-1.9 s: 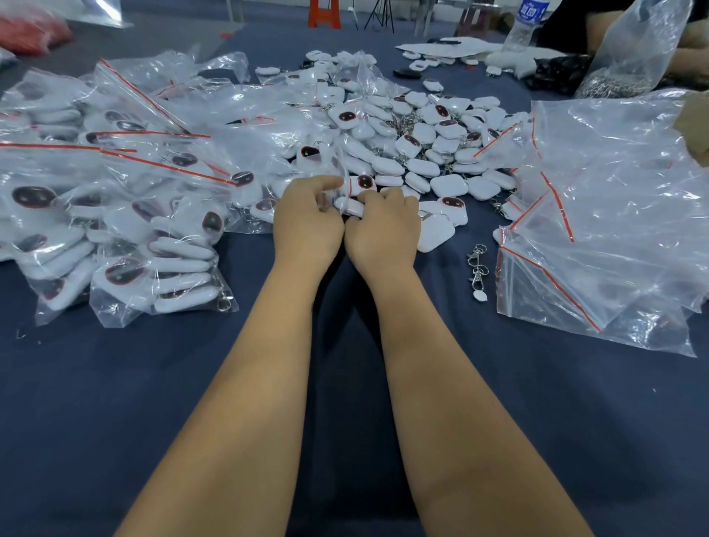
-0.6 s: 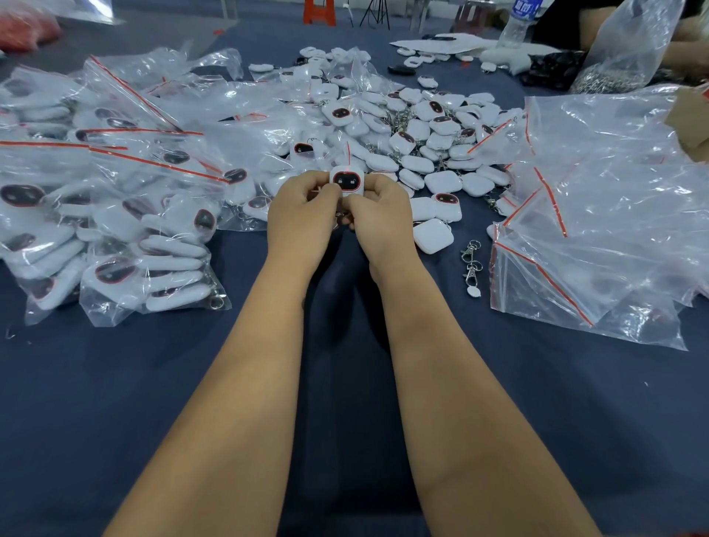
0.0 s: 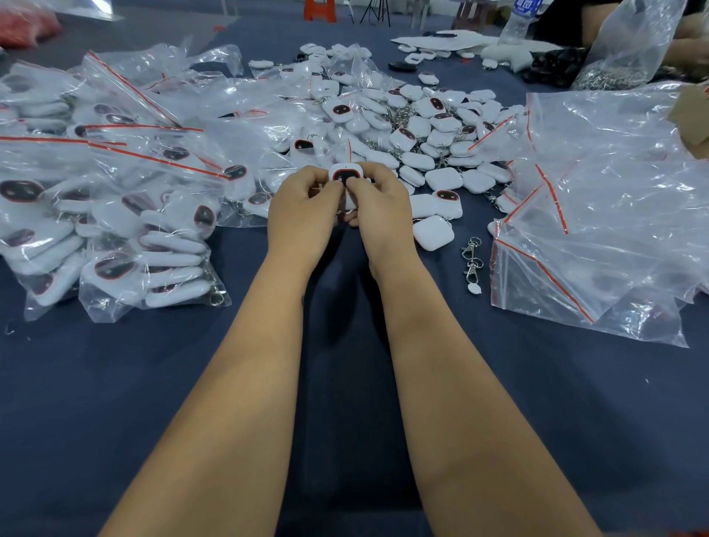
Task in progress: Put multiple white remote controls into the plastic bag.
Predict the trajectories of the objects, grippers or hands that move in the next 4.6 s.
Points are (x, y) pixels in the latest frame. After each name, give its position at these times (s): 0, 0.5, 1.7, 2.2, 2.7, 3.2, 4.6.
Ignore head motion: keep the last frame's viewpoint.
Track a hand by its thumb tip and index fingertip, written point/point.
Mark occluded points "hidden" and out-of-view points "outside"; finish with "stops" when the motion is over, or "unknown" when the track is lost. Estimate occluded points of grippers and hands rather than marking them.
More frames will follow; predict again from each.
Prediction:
left hand: (337, 182)/(344, 186) (339, 179)/(345, 188) (324, 191)/(337, 170) (332, 187)/(340, 151) (314, 169)/(326, 147) (317, 162)/(326, 145) (345, 183)/(339, 163)
right hand: (346, 183)/(341, 174) (345, 185)/(341, 180) (353, 177)/(355, 174) (352, 171)/(371, 174) (346, 188)/(334, 173) (353, 196)/(343, 182) (397, 181)/(402, 181)

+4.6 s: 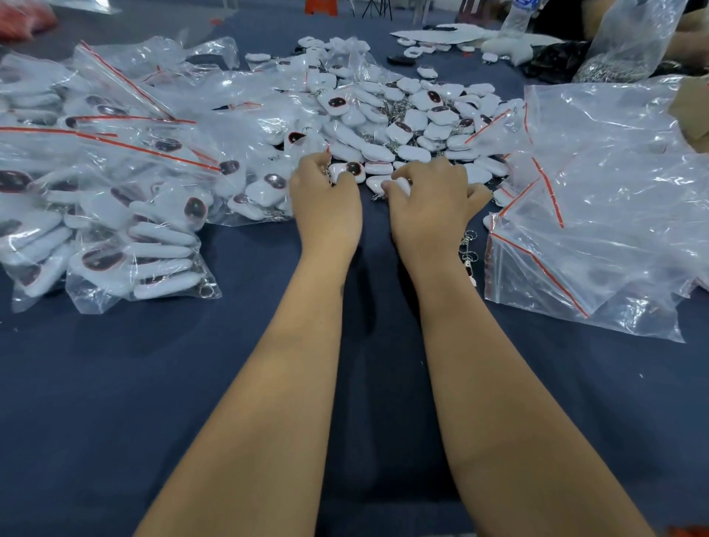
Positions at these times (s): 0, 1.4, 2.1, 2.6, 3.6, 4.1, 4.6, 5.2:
white keychain remote control: (401, 188) (376, 182) (370, 185) (372, 186) (369, 187) (372, 168) (383, 164) (334, 166)
left hand: (338, 176)/(333, 156) (374, 212)/(377, 174) (365, 195)/(375, 165) (365, 188)/(372, 170) (362, 184)/(368, 168) (360, 170)/(369, 148) (328, 189)/(323, 148) (317, 158)/(316, 143)
right hand: (392, 174)/(397, 174) (379, 203)/(376, 160) (368, 208)/(368, 167) (375, 191)/(367, 171) (374, 196)/(366, 173) (372, 177)/(367, 170) (386, 175)/(393, 168) (330, 181)/(335, 170)

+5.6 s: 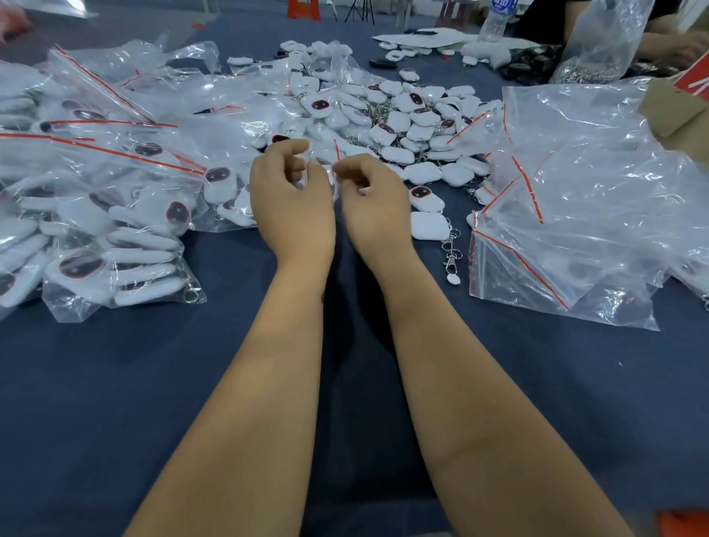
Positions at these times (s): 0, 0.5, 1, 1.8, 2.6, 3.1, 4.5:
clear zip bag with red seal: (255, 174) (267, 182) stops
white keychain remote control: (425, 199) (404, 193) (385, 187) (346, 182) (383, 187) (360, 186) (379, 167)
left hand: (309, 167)/(306, 142) (405, 190)/(407, 169) (328, 175)/(337, 154) (334, 182)/(342, 156) (386, 187)/(400, 177) (356, 200)/(369, 167) (361, 166)/(374, 146)
right hand: (350, 187)/(331, 170) (381, 190)/(385, 183) (387, 203)/(391, 162) (341, 198)/(340, 160) (380, 188)/(370, 165) (364, 186)/(359, 169) (389, 159)/(397, 151)

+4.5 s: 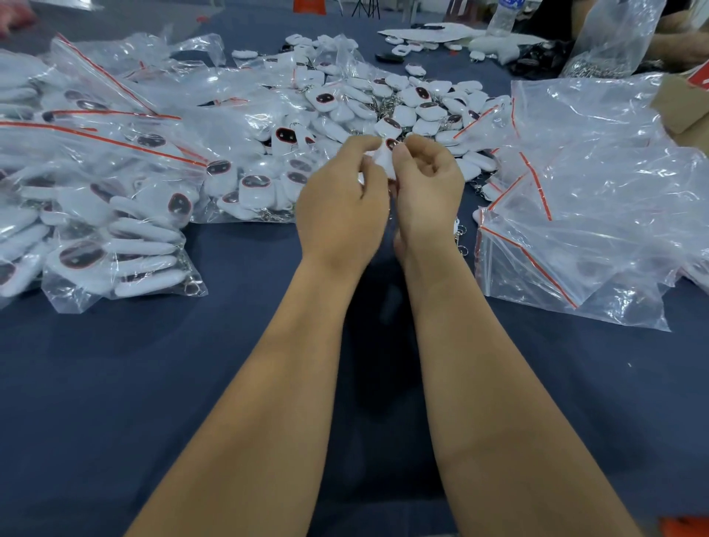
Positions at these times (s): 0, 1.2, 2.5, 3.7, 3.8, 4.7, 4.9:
white keychain remote control: (385, 157) (368, 176) hidden hidden hidden hidden hidden
white keychain remote control: hidden hidden (392, 158) (361, 169) stops
left hand: (366, 158)/(379, 139) (310, 170)/(312, 153) (402, 161)/(412, 138) (354, 163)/(367, 143) stops
right hand: (395, 152)/(403, 144) (367, 171)/(372, 147) (398, 156)/(384, 172) (364, 167)/(354, 166) (364, 167)/(353, 161) (360, 190)/(349, 171) (356, 186)/(347, 168)

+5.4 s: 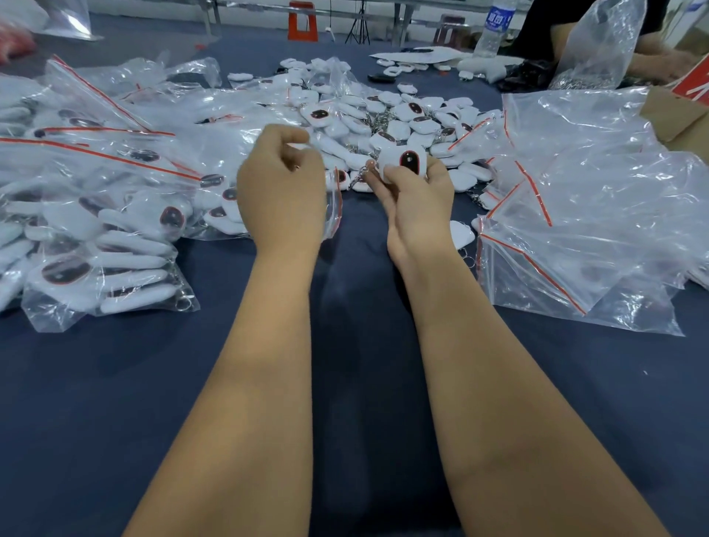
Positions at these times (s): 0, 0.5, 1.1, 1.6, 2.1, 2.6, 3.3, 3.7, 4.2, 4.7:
white keychain remote control: (402, 164) (370, 162) hidden hidden hidden hidden hidden hidden hidden hidden
white keychain remote control: (460, 235) (460, 235) (460, 235) (442, 232) (368, 197) (383, 167) (355, 175) (360, 177) stops
left hand: (303, 151)/(311, 137) (301, 182)/(306, 160) (303, 151)/(308, 140) (377, 166)/(391, 130) (354, 174)/(353, 156) (363, 184)/(379, 167) (340, 166)/(347, 145) (351, 178)/(369, 163) (356, 176)/(374, 159) (359, 181)/(373, 162)
right hand: (383, 173)/(397, 160) (353, 176)/(359, 160) (339, 194)/(316, 169) (378, 190)/(379, 174) (378, 190)/(386, 160) (364, 180)/(368, 164) (350, 194)/(347, 177) (359, 197)/(351, 184) (363, 184)/(352, 176) (363, 178)/(356, 178)

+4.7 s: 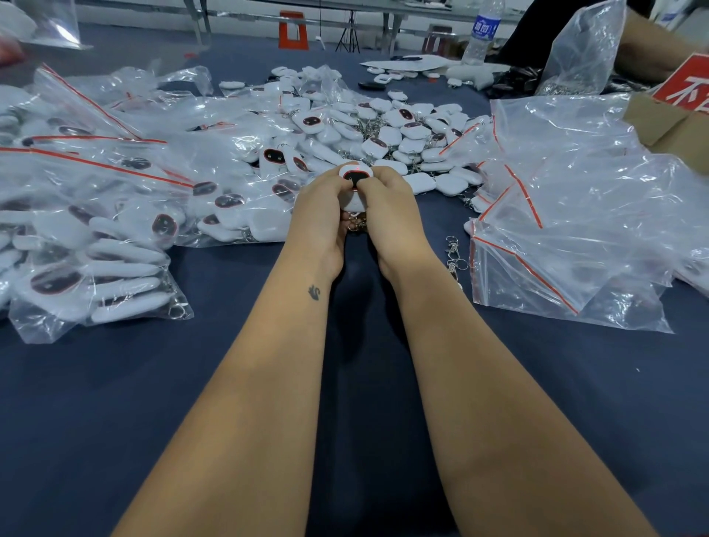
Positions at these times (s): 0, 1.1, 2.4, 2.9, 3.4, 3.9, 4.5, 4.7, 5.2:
white keychain remote control: (354, 186) (392, 174) (315, 195) hidden hidden hidden hidden hidden hidden
white keychain remote control: hidden hidden (357, 186) (354, 197) (380, 173) (354, 178) stops
left hand: (351, 187)/(365, 167) (344, 177)/(354, 147) (267, 165)/(273, 147) (289, 177)/(302, 155) (359, 199)/(377, 151) (355, 197)/(355, 153) (362, 203)/(366, 152) (359, 208)/(370, 154) (363, 192)/(367, 149)
right hand: (355, 184)/(348, 183) (395, 170)/(398, 171) (366, 196)/(367, 156) (340, 210)/(356, 195) (404, 163)/(397, 192) (370, 179)/(358, 165) (365, 186)/(358, 183) (362, 185)/(357, 183) (360, 182)/(354, 184)

